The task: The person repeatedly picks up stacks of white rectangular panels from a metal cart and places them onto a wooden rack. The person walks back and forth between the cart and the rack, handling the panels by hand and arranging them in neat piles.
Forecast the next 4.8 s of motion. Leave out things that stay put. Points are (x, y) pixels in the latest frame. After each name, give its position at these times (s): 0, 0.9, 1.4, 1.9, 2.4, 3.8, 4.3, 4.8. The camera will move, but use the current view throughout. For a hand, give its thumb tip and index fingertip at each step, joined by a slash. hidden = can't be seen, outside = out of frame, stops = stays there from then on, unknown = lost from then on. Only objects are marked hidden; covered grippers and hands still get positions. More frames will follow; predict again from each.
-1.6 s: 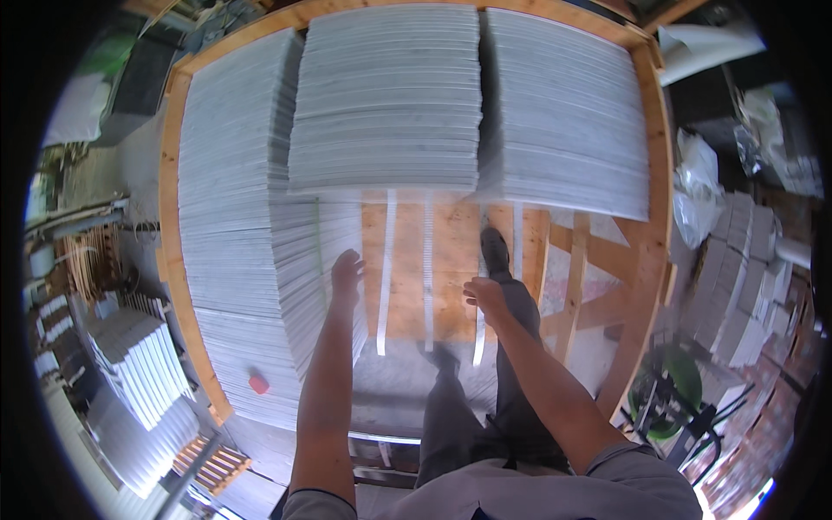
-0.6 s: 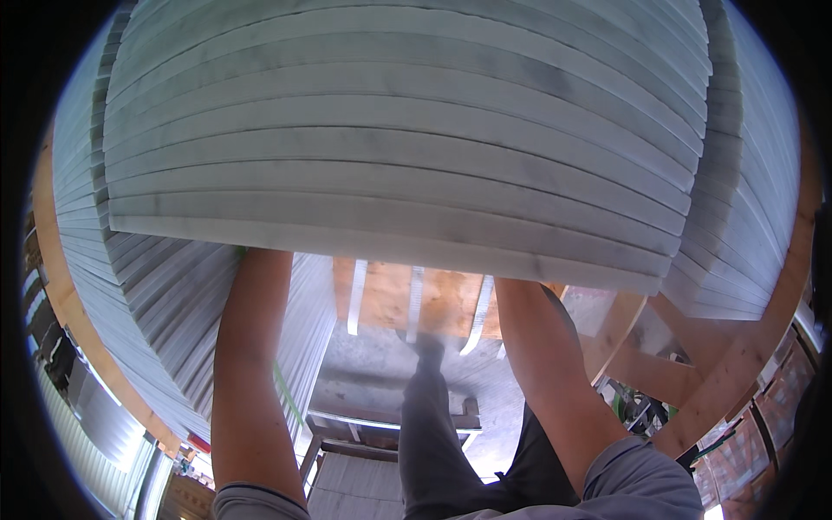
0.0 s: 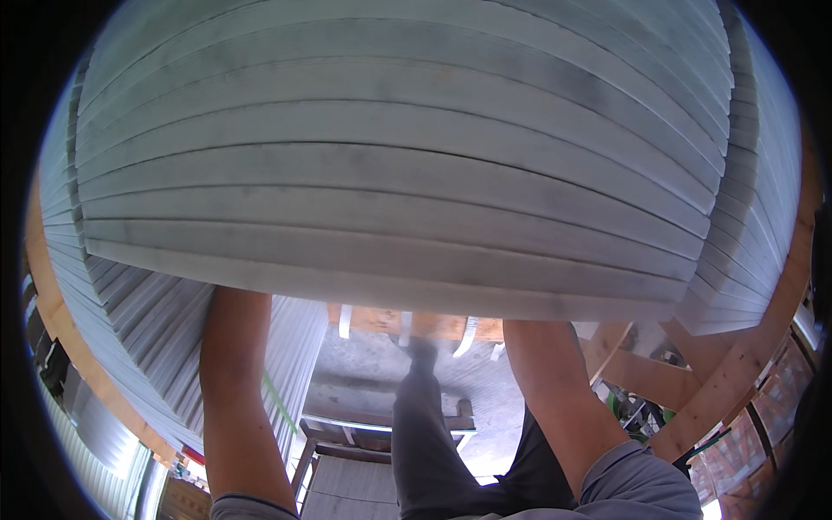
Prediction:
left hand: (286, 162)/(291, 164) (421, 382)/(422, 380) (309, 434)/(310, 427) (371, 481)/(373, 476) (459, 486)/(461, 482) (535, 496)/(536, 490) (522, 504)/(524, 498) outside/(478, 517)
right hand: (470, 196)/(478, 184) (540, 377)/(544, 365) (586, 473)/(589, 470) (581, 481)/(586, 480) (582, 468)/(586, 465) (474, 498)/(476, 496) outside/(427, 517) outside

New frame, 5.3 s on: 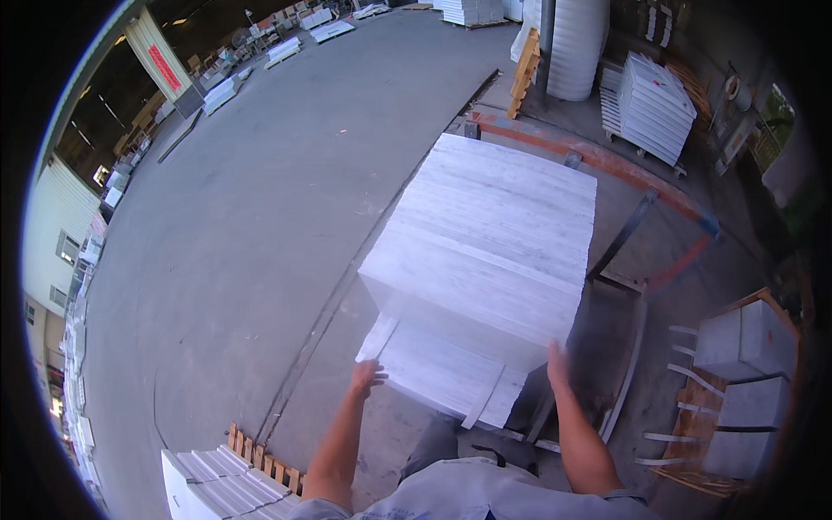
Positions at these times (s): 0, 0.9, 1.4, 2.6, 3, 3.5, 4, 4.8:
bunch of white marble panels: (452, 322) (459, 321) (456, 329) (445, 343) (444, 352) (438, 376) (429, 397) (475, 488)
left hand: (375, 361)/(378, 362) (366, 271)/(362, 275) (357, 274)/(356, 280) (355, 285)/(353, 297) (355, 305)/(348, 311) (357, 316)/(349, 324) (350, 329)/(348, 333) (467, 392)/(461, 391)
right hand: (554, 340)/(563, 346) (556, 351)/(567, 356) (549, 356)/(555, 362) (547, 363)/(542, 371) (543, 365)/(538, 371) (517, 392)/(518, 404) (516, 426)/(518, 439) outside

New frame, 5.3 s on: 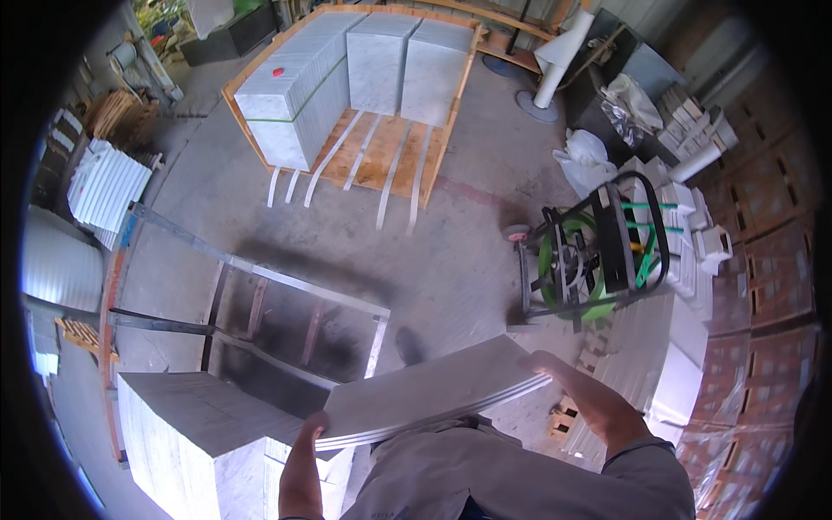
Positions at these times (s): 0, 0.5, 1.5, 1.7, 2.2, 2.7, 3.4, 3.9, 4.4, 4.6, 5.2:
bunch of white marble panels: (429, 391) (394, 328) (324, 166) (329, 157) (341, 165) (345, 164) (358, 118) (381, 102) (398, 92) stops
left hand: (325, 417)/(325, 417) (312, 411)/(314, 415) (254, 237)/(257, 252) (254, 209)/(256, 225) (275, 219)/(278, 233) (284, 215)/(288, 229) (327, 131)/(330, 139) (333, 126)/(337, 134) (367, 109)/(368, 113) (360, 120)/(363, 123) (366, 100)/(367, 111)
right hand: (516, 361)/(527, 364) (457, 264)/(471, 267) (375, 124)/(386, 130) (377, 123)/(390, 129) (380, 139)/(389, 144) (375, 137)/(385, 142) (335, 127)/(341, 136) (391, 82)/(391, 89) (410, 77)/(408, 86) (409, 71)/(416, 84) (401, 77)/(405, 85)

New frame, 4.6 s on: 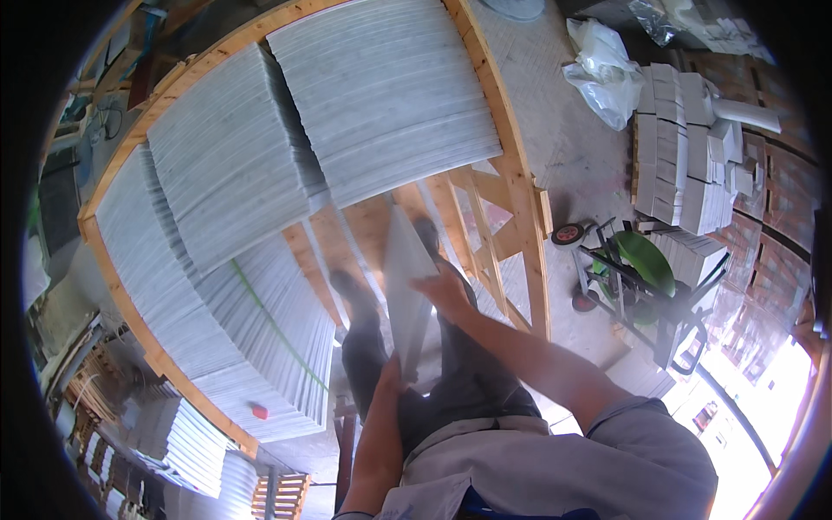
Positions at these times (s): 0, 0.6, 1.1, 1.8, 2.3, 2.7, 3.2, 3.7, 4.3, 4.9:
bunch of white marble panels: (408, 291) (398, 286) (413, 262) (429, 228) (425, 223) (420, 187) (421, 187) (432, 191) (440, 187) (416, 176)
left hand: (399, 349)/(410, 355) (394, 348)/(404, 349) (354, 302)/(363, 313) (367, 243)/(370, 264) (337, 246)/(358, 258) (330, 288)/(346, 298) (343, 257)/(354, 263) (372, 203)/(352, 198) (371, 205)/(349, 203) (371, 297)/(363, 298)
right hand: (413, 278)/(432, 271) (405, 290)/(418, 286) (458, 262)/(454, 270) (477, 222)/(477, 223) (478, 208)/(474, 212) (459, 167)/(468, 162) (475, 212)/(472, 205) (543, 176)/(546, 175) (545, 173)/(549, 179) (530, 172)/(534, 174)

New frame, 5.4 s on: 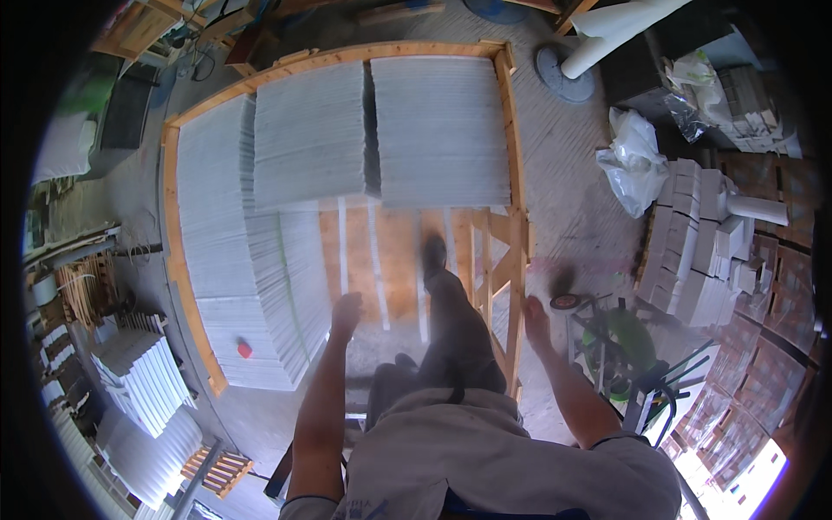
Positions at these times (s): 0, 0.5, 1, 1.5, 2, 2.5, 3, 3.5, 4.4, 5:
left hand: (357, 298)/(359, 297) (355, 373)/(358, 373) (383, 449)/(388, 450) (438, 440)/(441, 437) (501, 448)/(506, 446) (535, 459)/(539, 453) (536, 474)/(537, 467) (533, 479)/(533, 473) (492, 513)/(494, 508) outside
right hand: (525, 305)/(529, 297) (518, 332)/(525, 331) (522, 316)/(528, 313) (522, 298)/(529, 291) (504, 295)/(513, 280) (535, 332)/(523, 322) (481, 446)/(486, 440) (445, 480)/(448, 472) outside/(430, 519) outside

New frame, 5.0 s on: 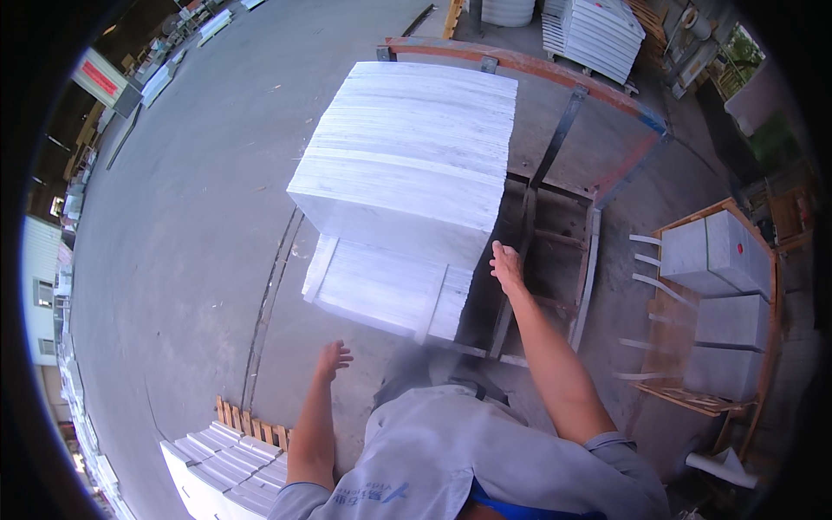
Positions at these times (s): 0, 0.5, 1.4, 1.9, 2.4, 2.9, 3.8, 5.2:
bunch of white marble panels: (387, 231) (387, 230) (392, 238) (392, 263) (389, 275) (410, 354) (530, 422) (644, 341)
left hand: (341, 342)/(344, 344) (294, 213)/(299, 220) (290, 202)/(293, 208) (283, 215)/(289, 226) (282, 237)/(287, 244) (307, 287)/(311, 295) (514, 353)/(507, 356) (649, 299)/(643, 305)
right hand: (496, 244)/(494, 251) (488, 228)/(499, 241) (486, 242)/(493, 255) (454, 245)/(453, 257) (441, 276)/(442, 281) (480, 389)/(480, 388) (574, 485)/(573, 482) (706, 358)/(703, 357)

